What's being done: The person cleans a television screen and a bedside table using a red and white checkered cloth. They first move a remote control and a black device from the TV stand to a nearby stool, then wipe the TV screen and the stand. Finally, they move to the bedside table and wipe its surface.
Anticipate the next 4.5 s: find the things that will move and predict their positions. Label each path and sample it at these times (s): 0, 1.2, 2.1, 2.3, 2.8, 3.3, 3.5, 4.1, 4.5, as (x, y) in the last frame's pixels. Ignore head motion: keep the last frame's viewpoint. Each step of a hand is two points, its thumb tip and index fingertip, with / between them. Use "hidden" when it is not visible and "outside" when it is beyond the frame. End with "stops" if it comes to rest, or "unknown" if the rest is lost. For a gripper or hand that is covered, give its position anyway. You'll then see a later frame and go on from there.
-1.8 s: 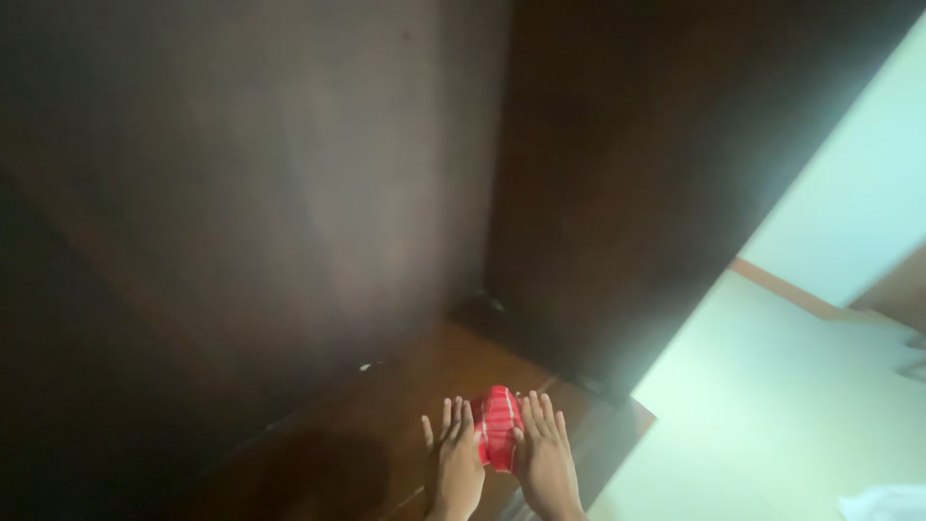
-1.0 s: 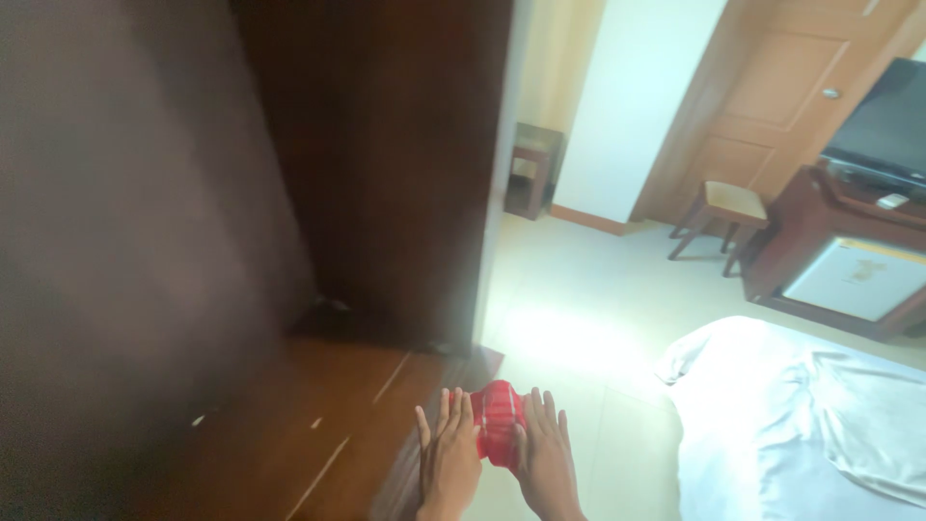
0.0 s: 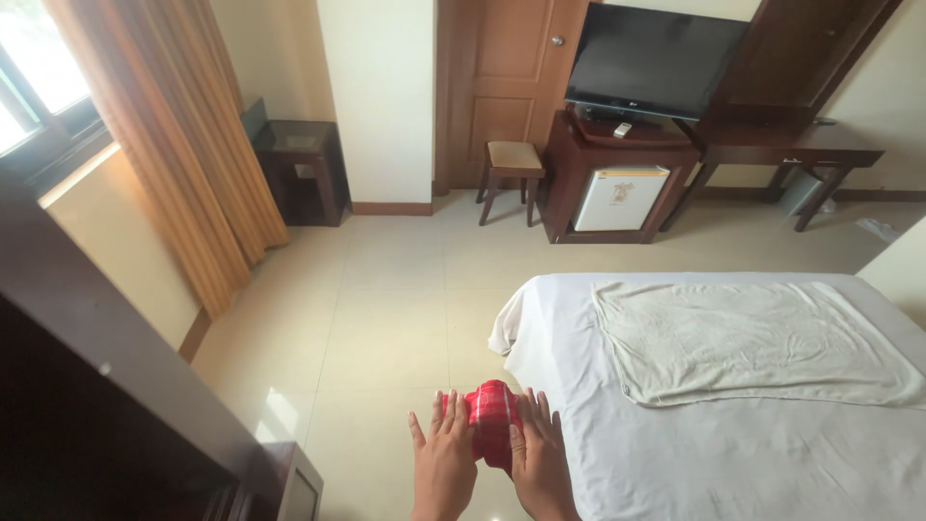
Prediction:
red and white checkered cloth: (492, 421) (468, 220) (501, 153) (502, 141) (528, 127) (567, 116) (585, 119) (613, 99) (615, 87)
left hand: (465, 442)/(459, 397) (451, 224)/(447, 209) (488, 148)/(486, 142) (489, 135)/(489, 128) (517, 120)/(516, 116) (558, 114)/(557, 111) (574, 117)/(574, 114) (605, 91)/(605, 91) (607, 84)/(605, 83)
right hand: (514, 424)/(523, 392) (486, 228)/(497, 218) (512, 166)/(523, 158) (512, 157)/(525, 148) (537, 139)/(548, 134) (574, 125)/(584, 121) (591, 128)/(601, 125) (618, 108)/(629, 107) (621, 92)/(630, 92)

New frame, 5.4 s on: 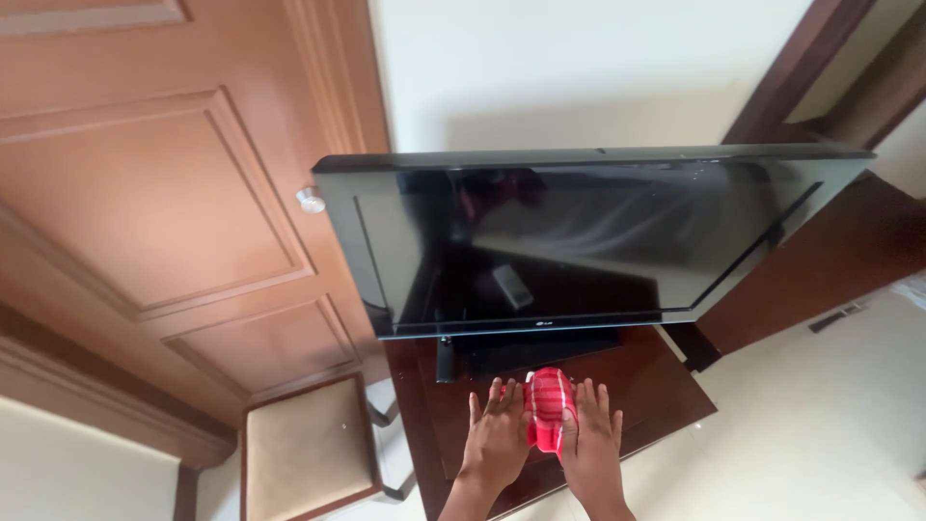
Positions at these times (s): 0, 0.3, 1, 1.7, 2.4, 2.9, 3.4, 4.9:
red and white checkered cloth: (548, 408) (585, 387) (605, 338) (630, 364) (616, 385) (604, 384) stops
white remote control: (530, 402) (530, 402) (530, 402) (530, 402) (530, 402) (530, 402) (531, 408) (509, 411)
left hand: (527, 413)/(514, 386) (562, 384)/(551, 362) (592, 335)/(574, 321) (628, 374)/(597, 357) (611, 387)/(583, 374) (561, 404)/(528, 393) (546, 450)/(511, 417) (531, 446)/(493, 421)
right hand: (569, 413)/(582, 385) (605, 392)/(621, 371) (621, 337)/(625, 319) (642, 359)/(643, 338) (617, 378)/(621, 353) (578, 389)/(578, 364) (551, 415)/(541, 384) (526, 413)/(509, 375)

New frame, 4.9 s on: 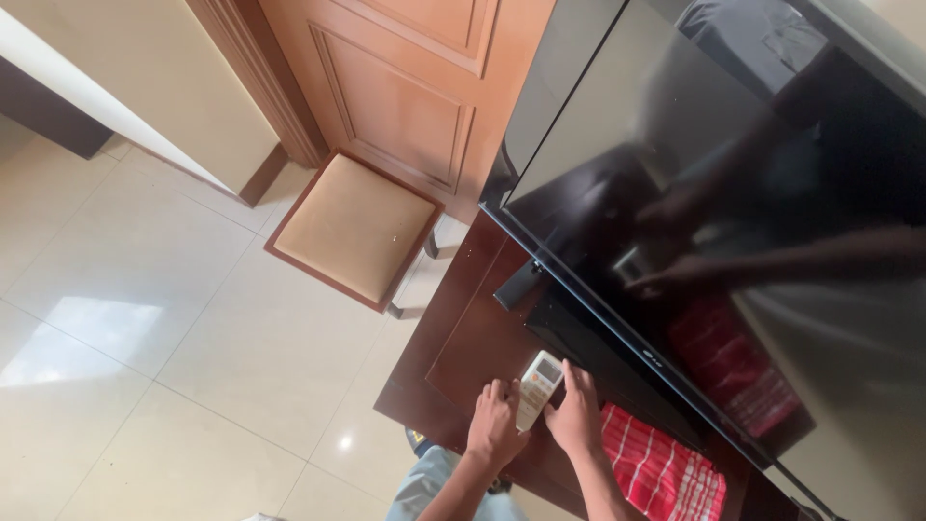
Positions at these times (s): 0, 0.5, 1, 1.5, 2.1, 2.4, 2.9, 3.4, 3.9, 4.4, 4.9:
white remote control: (535, 389) (486, 382) (431, 374) (316, 352) (293, 290) (320, 257) (324, 226) (333, 203) stops
left hand: (524, 438)/(513, 382) (484, 435)/(461, 382) (428, 426)/(403, 373) (298, 407)/(285, 352) (285, 341)/(265, 288) (312, 304)/(294, 255) (316, 264)/(300, 222) (325, 236)/(317, 203) (329, 233)/(320, 203) (325, 233)/(310, 193) (380, 244)/(377, 204)
right hand: (549, 405)/(569, 360) (500, 395)/(514, 346) (448, 383)/(458, 331) (335, 364)/(350, 314) (313, 305)/(325, 252) (332, 269)/(349, 219) (340, 242)/(352, 197) (340, 213)/(353, 176) (343, 217)/(355, 180) (356, 223)/(363, 182) (391, 230)/(409, 193)

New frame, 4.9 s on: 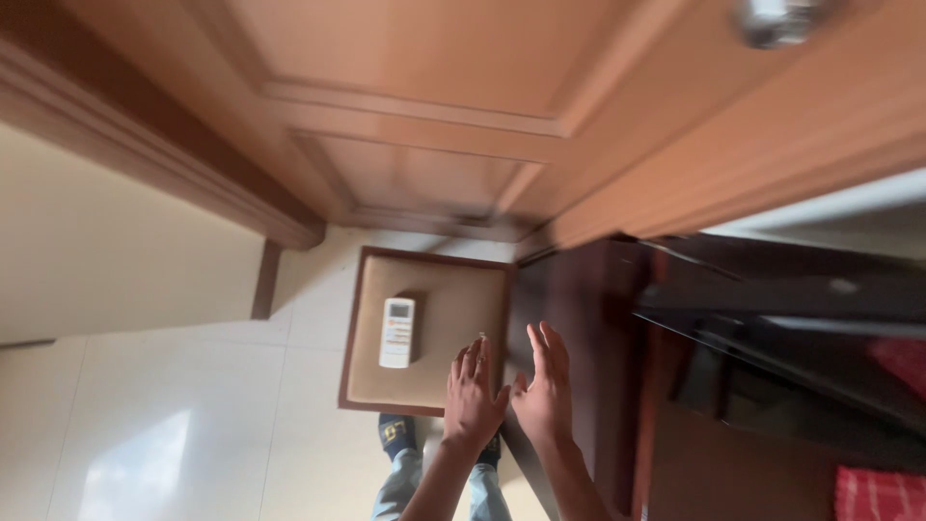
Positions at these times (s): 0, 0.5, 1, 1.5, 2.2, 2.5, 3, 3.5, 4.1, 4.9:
black remote with exposed batteries: (702, 376) (702, 376) (702, 376) (703, 375) (700, 409) (696, 436) (713, 479) (710, 489) (671, 462) (480, 373)
left hand: (508, 386)/(481, 338) (667, 413)/(663, 369) (669, 408)/(684, 378) (666, 420)/(685, 393) (673, 445)/(681, 396) (651, 431)/(671, 392) (672, 455)/(704, 415) (676, 469)/(698, 433) (631, 475)/(632, 436) (458, 421)/(432, 397)
right hand: (522, 374)/(533, 327) (679, 416)/(714, 392) (676, 404)/(723, 389) (675, 410)/(720, 395) (680, 451)/(722, 442) (687, 482)/(729, 471) outside/(749, 507) outside/(754, 504) (711, 493)/(724, 456) (521, 364)/(503, 330)

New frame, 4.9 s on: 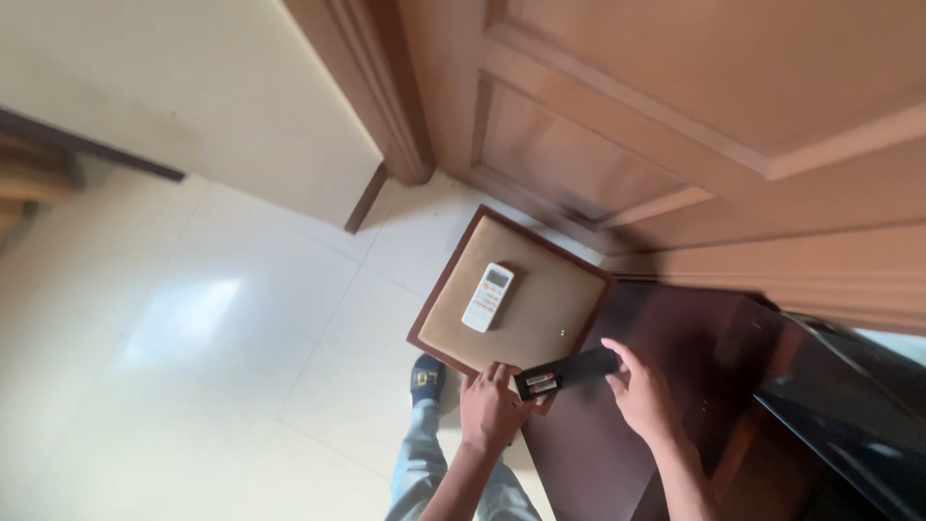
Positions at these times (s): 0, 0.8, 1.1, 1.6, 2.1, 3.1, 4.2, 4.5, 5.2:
black remote with exposed batteries: (567, 372) (532, 318) (532, 312) stops
left hand: (535, 407)/(519, 374) (527, 353)/(502, 344) (529, 353)/(498, 337) (525, 340)/(494, 320) (567, 374)/(553, 327) outside outside outside outside
right hand: (611, 380)/(608, 341) (552, 297)/(532, 273) (558, 295)/(541, 261) (573, 322)/(568, 290) (607, 375)/(620, 332) outside outside outside outside

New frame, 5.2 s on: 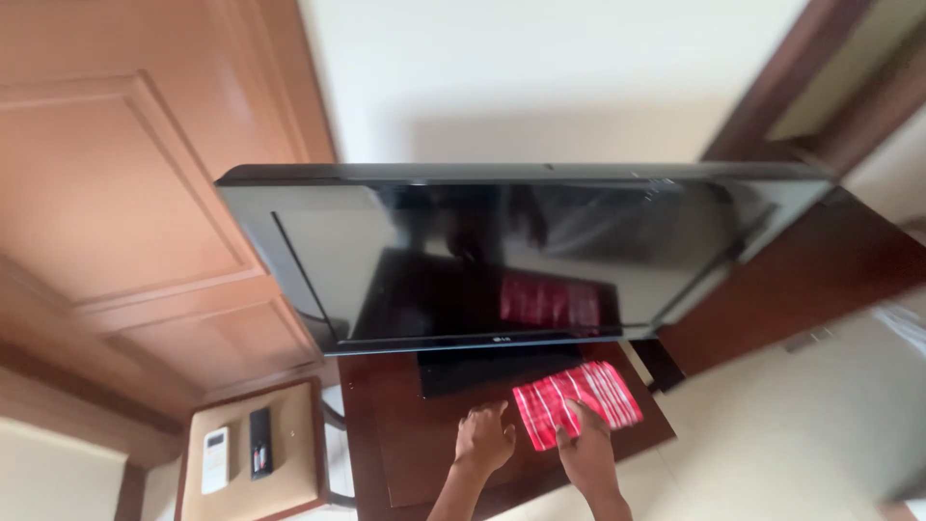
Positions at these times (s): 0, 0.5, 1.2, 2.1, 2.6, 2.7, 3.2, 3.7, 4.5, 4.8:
red and white checkered cloth: (577, 404) (574, 398) (574, 397) (558, 400) (562, 402) (564, 400) (564, 409) (543, 420) (547, 394) (542, 391)
left hand: (510, 425)/(501, 399) (542, 408)/(528, 384) (556, 420)/(541, 400) (570, 418)/(550, 397) (566, 396)/(537, 379) (570, 394)/(539, 376) (567, 403)/(523, 396) (552, 414)/(507, 414) (559, 385)/(518, 383) (541, 383)/(505, 380)
right hand: (559, 423)/(571, 397) (573, 394)/(574, 369) (600, 406)/(598, 377) (592, 393)/(581, 372) (574, 391)/(575, 365) (573, 388)/(574, 363) (573, 405)/(569, 369) (555, 413)/(540, 383) (564, 376)/(557, 360) (544, 373)/(537, 360)

